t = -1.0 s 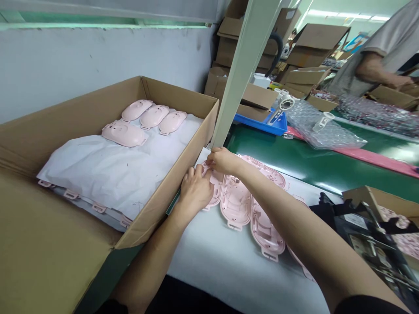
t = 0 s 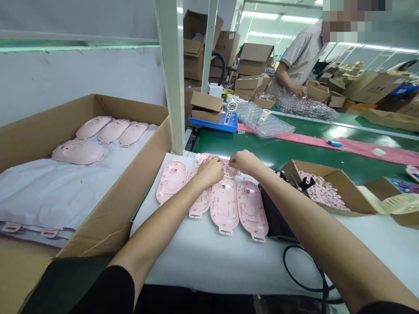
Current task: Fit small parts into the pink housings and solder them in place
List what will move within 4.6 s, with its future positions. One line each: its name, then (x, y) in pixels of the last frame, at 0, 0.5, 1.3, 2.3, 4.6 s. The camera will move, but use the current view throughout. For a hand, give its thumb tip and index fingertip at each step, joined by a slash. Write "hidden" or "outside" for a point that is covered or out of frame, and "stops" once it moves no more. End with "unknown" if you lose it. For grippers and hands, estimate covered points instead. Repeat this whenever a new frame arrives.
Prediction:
pink plastic housing: (252, 208) (252, 208) (252, 208) (252, 208) (260, 237)
soldering iron: hidden hidden hidden (316, 211) (296, 253)
left hand: (226, 170)/(224, 167) (230, 174)/(227, 169) (231, 175)/(226, 170) (225, 235)/(236, 224) (256, 249)/(262, 243)
right hand: (227, 165)/(232, 165) (230, 167)/(233, 165) (227, 168)/(230, 165) (356, 222)/(341, 220) (293, 248)/(293, 250)

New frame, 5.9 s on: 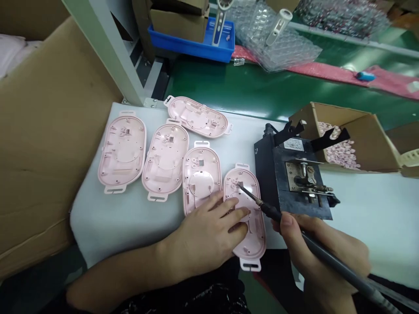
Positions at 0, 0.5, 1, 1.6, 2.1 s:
pink plastic housing: (201, 178) (201, 178) (206, 186) stops
soldering iron: (288, 223) (268, 205) (249, 187) (246, 189) (244, 190)
left hand: (237, 238)/(246, 227) (228, 246)/(241, 207) (208, 233)/(207, 187) stops

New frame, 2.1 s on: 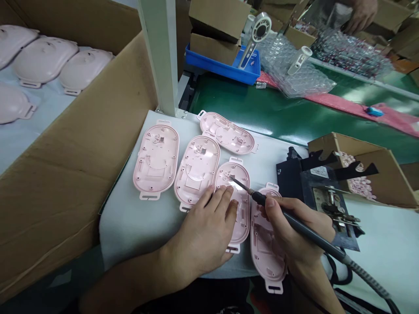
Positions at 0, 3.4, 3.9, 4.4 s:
pink plastic housing: (156, 160) (156, 160) (172, 194) (174, 194)
pink plastic housing: (197, 171) (197, 171) (217, 218) (220, 217)
soldering iron: (280, 209) hidden (255, 218) (252, 229)

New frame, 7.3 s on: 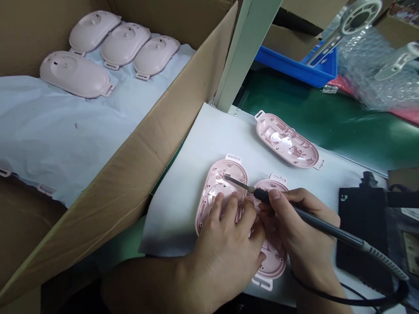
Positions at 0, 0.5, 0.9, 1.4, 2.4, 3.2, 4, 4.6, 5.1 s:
pink plastic housing: (220, 194) (223, 195) (280, 238) (280, 238) (280, 238) (280, 238) (239, 215) (243, 207) hidden
pink plastic housing: (270, 234) (270, 234) (270, 234) (270, 234) (270, 234) (270, 234) (289, 233) (231, 201) hidden
pink plastic housing: (287, 141) (287, 141) (287, 141) (283, 138) (285, 139) (281, 139) (299, 231) (238, 200) hidden
soldering iron: (282, 204) (284, 202) outside (376, 190) (373, 191) (412, 201) outside (298, 282) hidden
left hand: (265, 248)/(260, 215) (264, 250)/(262, 216) (323, 235)/(304, 202) (277, 151)/(271, 153) (279, 151)/(273, 155) (274, 152)/(273, 154) (253, 230)/(248, 206) (235, 208)/(206, 166) unknown
right hand: (268, 191)/(273, 202) (267, 190)/(270, 202) outside (372, 169)/(351, 181) (357, 170)/(344, 183) outside/(390, 187) outside/(305, 313) (265, 304)/(281, 297) unknown

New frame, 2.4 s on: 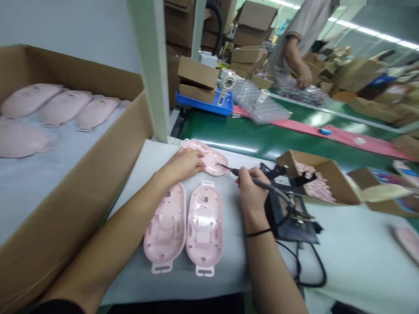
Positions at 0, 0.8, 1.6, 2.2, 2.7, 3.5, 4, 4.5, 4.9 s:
pink plastic housing: (165, 227) (165, 227) (160, 219) (170, 214) outside (355, 232) stops
pink plastic housing: (205, 227) (205, 227) (206, 224) (171, 216) outside outside hidden hidden hidden
pink plastic housing: (207, 158) (205, 158) (207, 221) (173, 213) outside outside hidden hidden hidden
pink plastic housing: (20, 138) (20, 138) (20, 138) (20, 138) (20, 138) (20, 138) (20, 138) (5, 118) outside
pink plastic housing: (98, 112) (98, 112) (98, 112) (98, 112) (98, 112) (98, 112) (98, 112) (98, 112) (80, 112)
soldering iron: (251, 179) (255, 180) (231, 271) (206, 259) outside (337, 235) hidden hidden hidden
left hand: (203, 167)/(203, 171) (201, 169)/(203, 170) (172, 230)/(176, 214) (168, 220)/(149, 194) outside unknown
right hand: (241, 169)/(239, 179) (254, 166)/(250, 175) (226, 274)/(212, 277) (181, 281)/(185, 269) outside (368, 259)/(355, 253) unknown

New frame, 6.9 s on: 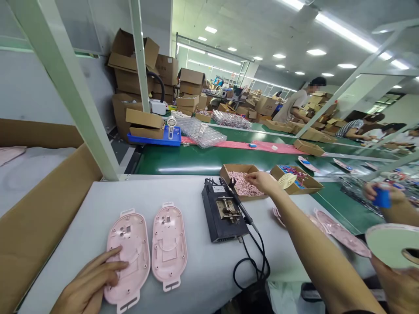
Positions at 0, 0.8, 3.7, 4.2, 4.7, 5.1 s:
pink plastic housing: (127, 258) (106, 237) stops
small pink plastic parts: hidden (116, 252) (116, 246) (113, 253) (131, 249) (101, 265)
left hand: (100, 279)/(113, 284) (114, 252)/(123, 243) unknown
right hand: (243, 178)/(246, 179) (151, 233)/(151, 233) (127, 249)/(119, 243) (120, 254)/(120, 247) (132, 254)/(129, 247) (128, 246)/(127, 249)

